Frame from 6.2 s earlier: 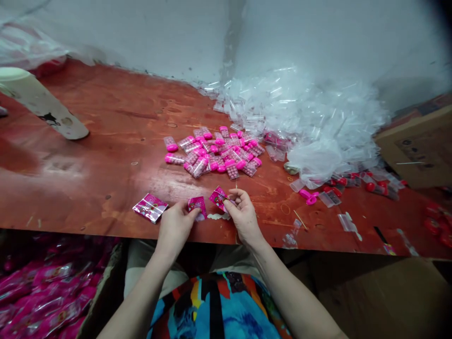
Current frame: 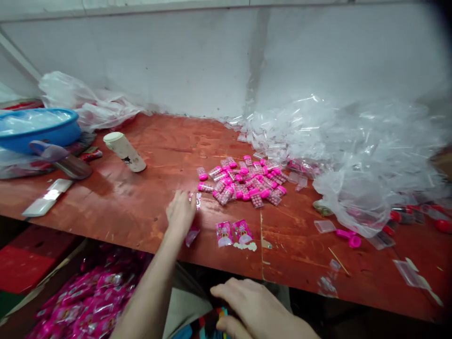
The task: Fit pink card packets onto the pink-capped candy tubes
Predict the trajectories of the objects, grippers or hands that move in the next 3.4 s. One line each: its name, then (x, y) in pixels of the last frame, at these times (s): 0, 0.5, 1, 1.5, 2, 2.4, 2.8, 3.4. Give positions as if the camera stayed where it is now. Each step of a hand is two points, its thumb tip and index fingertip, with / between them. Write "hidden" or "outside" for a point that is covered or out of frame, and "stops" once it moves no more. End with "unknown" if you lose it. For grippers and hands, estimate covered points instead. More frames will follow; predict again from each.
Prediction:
pink card packet: (197, 201) (233, 226) (249, 226) (241, 231) (242, 231) (227, 226) (221, 228) (225, 230)
pink-capped candy tube: (256, 198) (256, 198) (256, 198) (256, 198) (256, 198) (257, 195) (254, 230) (240, 247)
left hand: (197, 198)/(194, 199) (224, 217)/(229, 220) (250, 235)/(243, 222) (244, 235)/(244, 235) (242, 234)/(241, 243) (228, 230)/(225, 235) (219, 230)/(218, 232) (228, 232)/(230, 240)

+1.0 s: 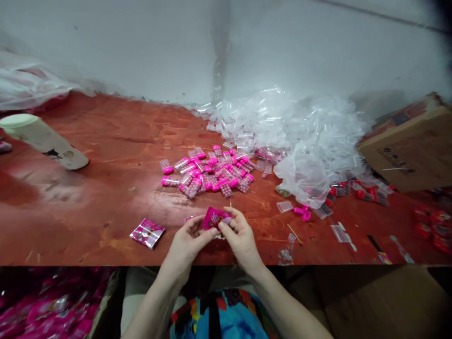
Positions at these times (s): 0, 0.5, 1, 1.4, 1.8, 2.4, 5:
pink card packet: (216, 219) (207, 226) (209, 226) (192, 224) (187, 226) (190, 228) hidden
pink-capped candy tube: (225, 187) (225, 187) (225, 187) (225, 187) (220, 223) (206, 243) hidden
left hand: (216, 229)/(210, 216) (209, 229)/(211, 229) (208, 229)/(208, 238) (192, 227)/(190, 233) (185, 228)/(183, 231) (193, 229)/(196, 237) unknown
right hand: (219, 226)/(221, 212) (214, 232)/(214, 237) (212, 229)/(214, 239) (221, 193)/(227, 188) (226, 218)/(218, 214) (213, 241)/(206, 232) (217, 228)/(217, 227)

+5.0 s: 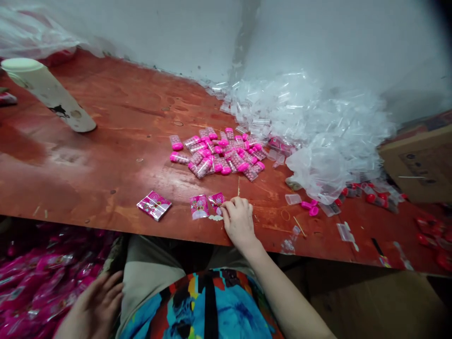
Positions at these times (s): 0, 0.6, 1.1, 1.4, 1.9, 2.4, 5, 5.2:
pink card packet: (217, 202) (212, 207) (210, 201) (208, 204) (196, 204) (195, 204) hidden hidden
pink-capped candy tube: hidden hidden hidden hidden (241, 164) (219, 216) hidden hidden
right hand: (223, 209)/(223, 208) (223, 212)/(224, 205) (220, 203)/(214, 198) (222, 192)/(213, 187) (239, 166)/(232, 162) (222, 218)/(214, 215) (203, 207)/(200, 207) (203, 214)/(199, 211)

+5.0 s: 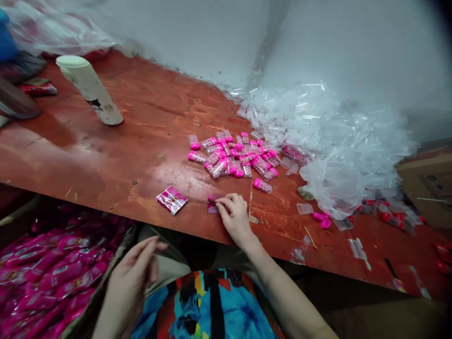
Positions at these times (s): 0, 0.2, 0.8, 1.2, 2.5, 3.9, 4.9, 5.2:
pink card packet: (213, 204) (212, 209) (227, 212) (227, 205) (218, 204) (224, 209) (221, 206) (226, 209)
pink-capped candy tube: (263, 186) (263, 186) (263, 186) (262, 183) (236, 219) (233, 224) (230, 221) (235, 222)
left hand: (172, 237)/(171, 229) (214, 217)/(210, 214) (228, 209)/(222, 221) (226, 202)/(219, 212) (215, 201)/(212, 211) (230, 213)/(233, 228) (229, 212)/(233, 226) (236, 219)/(241, 231)
right hand: (218, 205)/(215, 204) (220, 211)/(216, 208) (234, 211)/(226, 205) (264, 189)/(265, 181) (240, 228)/(240, 216) (237, 236)/(237, 221) (236, 229)/(234, 217) (242, 225)/(237, 216)

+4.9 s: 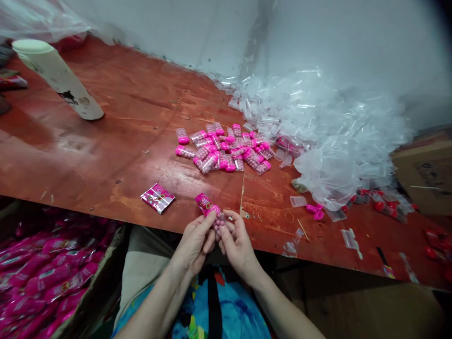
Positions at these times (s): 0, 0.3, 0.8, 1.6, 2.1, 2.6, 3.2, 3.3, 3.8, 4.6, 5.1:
pink card packet: (206, 204) (211, 208) (210, 211) (114, 245) hidden hidden hidden hidden hidden hidden hidden
pink card packet: hidden hidden hidden hidden (156, 199) (173, 204) (198, 206) (199, 204) (205, 201) (213, 199) (219, 197)
pink card packet: hidden hidden hidden hidden hidden hidden hidden hidden (192, 207) (195, 203) (202, 198)
pink-capped candy tube: (218, 218) (223, 220) (217, 220) (120, 247) hidden hidden hidden hidden hidden hidden hidden
left hand: (215, 210)/(221, 224) (222, 217)/(228, 228) (213, 210)/(209, 200) (112, 248)/(107, 238) (119, 238)/(123, 234) (177, 210)/(175, 219) (198, 211)/(196, 219) (197, 211)/(195, 219) (190, 211)/(185, 201) (206, 212)/(208, 205) (216, 204)/(217, 201)
right hand: (223, 227)/(222, 214) (229, 223)/(226, 213) (226, 226)/(222, 213) (147, 248)/(140, 234) (160, 211)/(156, 201) (184, 210)/(186, 197) (208, 208)/(207, 205) (209, 208)/(209, 201) (214, 207)/(211, 197) (223, 205)/(219, 192) (226, 203)/(224, 192)

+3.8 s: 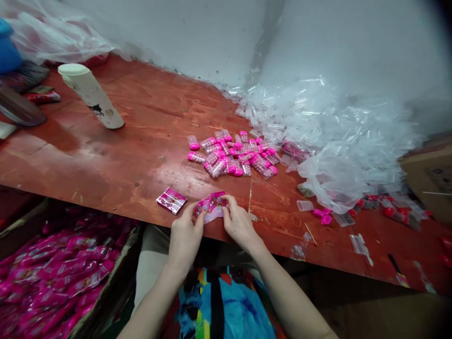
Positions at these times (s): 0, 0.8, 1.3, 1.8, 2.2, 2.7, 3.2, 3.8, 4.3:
pink card packet: (216, 202) (223, 201) (229, 199) (224, 203) (215, 203) (201, 197) (219, 199) (221, 202) (224, 203)
pink card packet: (210, 206) (213, 203) (221, 197) stops
pink-capped candy tube: hidden hidden hidden hidden hidden (220, 164) (233, 191) (239, 208) (233, 215)
left hand: (204, 211)/(198, 202) (218, 212)/(218, 207) (228, 205)/(228, 202) (229, 206)/(222, 218) (215, 197)/(212, 210) (201, 189)/(199, 202) (214, 196)/(215, 208) (219, 198)/(215, 210) (220, 201)/(222, 211)
right hand: (225, 208)/(221, 199) (233, 207)/(229, 194) (237, 205)/(235, 195) (230, 204)/(229, 196) (225, 196)/(218, 189) (216, 168)/(222, 158) (231, 193)/(233, 186) (241, 206)/(238, 203) (234, 214)/(231, 201)

